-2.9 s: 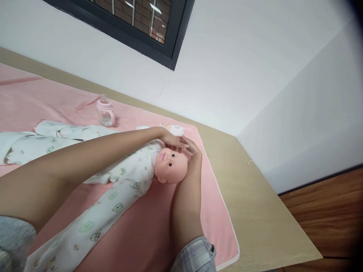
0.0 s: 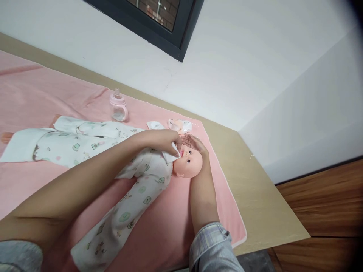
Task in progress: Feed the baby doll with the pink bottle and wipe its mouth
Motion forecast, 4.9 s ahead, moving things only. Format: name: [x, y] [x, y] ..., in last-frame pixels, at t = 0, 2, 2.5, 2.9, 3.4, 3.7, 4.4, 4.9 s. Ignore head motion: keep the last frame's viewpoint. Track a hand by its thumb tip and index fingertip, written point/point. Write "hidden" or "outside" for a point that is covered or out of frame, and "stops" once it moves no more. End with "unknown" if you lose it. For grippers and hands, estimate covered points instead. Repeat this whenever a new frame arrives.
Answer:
folded white tissue: [173, 153] [177, 146] [179, 151] [179, 150] [176, 148] [174, 152] [174, 149] [177, 147]
left hand: [177, 156]/[178, 156] [182, 148]/[182, 148] [181, 151]/[185, 154] [181, 149]/[185, 151] [181, 148]/[183, 150] [176, 153]/[180, 155] [175, 149]/[179, 152] [178, 146]/[181, 148]

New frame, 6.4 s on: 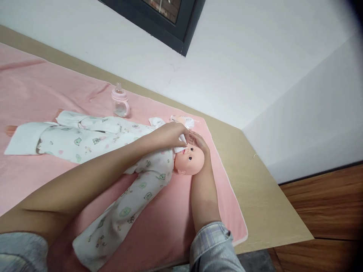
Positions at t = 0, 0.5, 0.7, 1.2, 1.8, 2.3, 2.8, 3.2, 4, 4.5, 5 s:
folded white tissue: [181, 144] [176, 146] [176, 147] [175, 145] [178, 143] [181, 146] [181, 145] [173, 125] [161, 114] [191, 116] [188, 117]
left hand: [184, 144]/[186, 145] [179, 147]/[181, 148] [178, 149]/[181, 151] [177, 145]/[180, 147] [180, 143]/[181, 143] [184, 147]/[186, 147] [185, 145]/[186, 145] [177, 119]/[179, 118] [160, 109]/[167, 109] [147, 89]/[144, 92] [140, 87]/[138, 90]

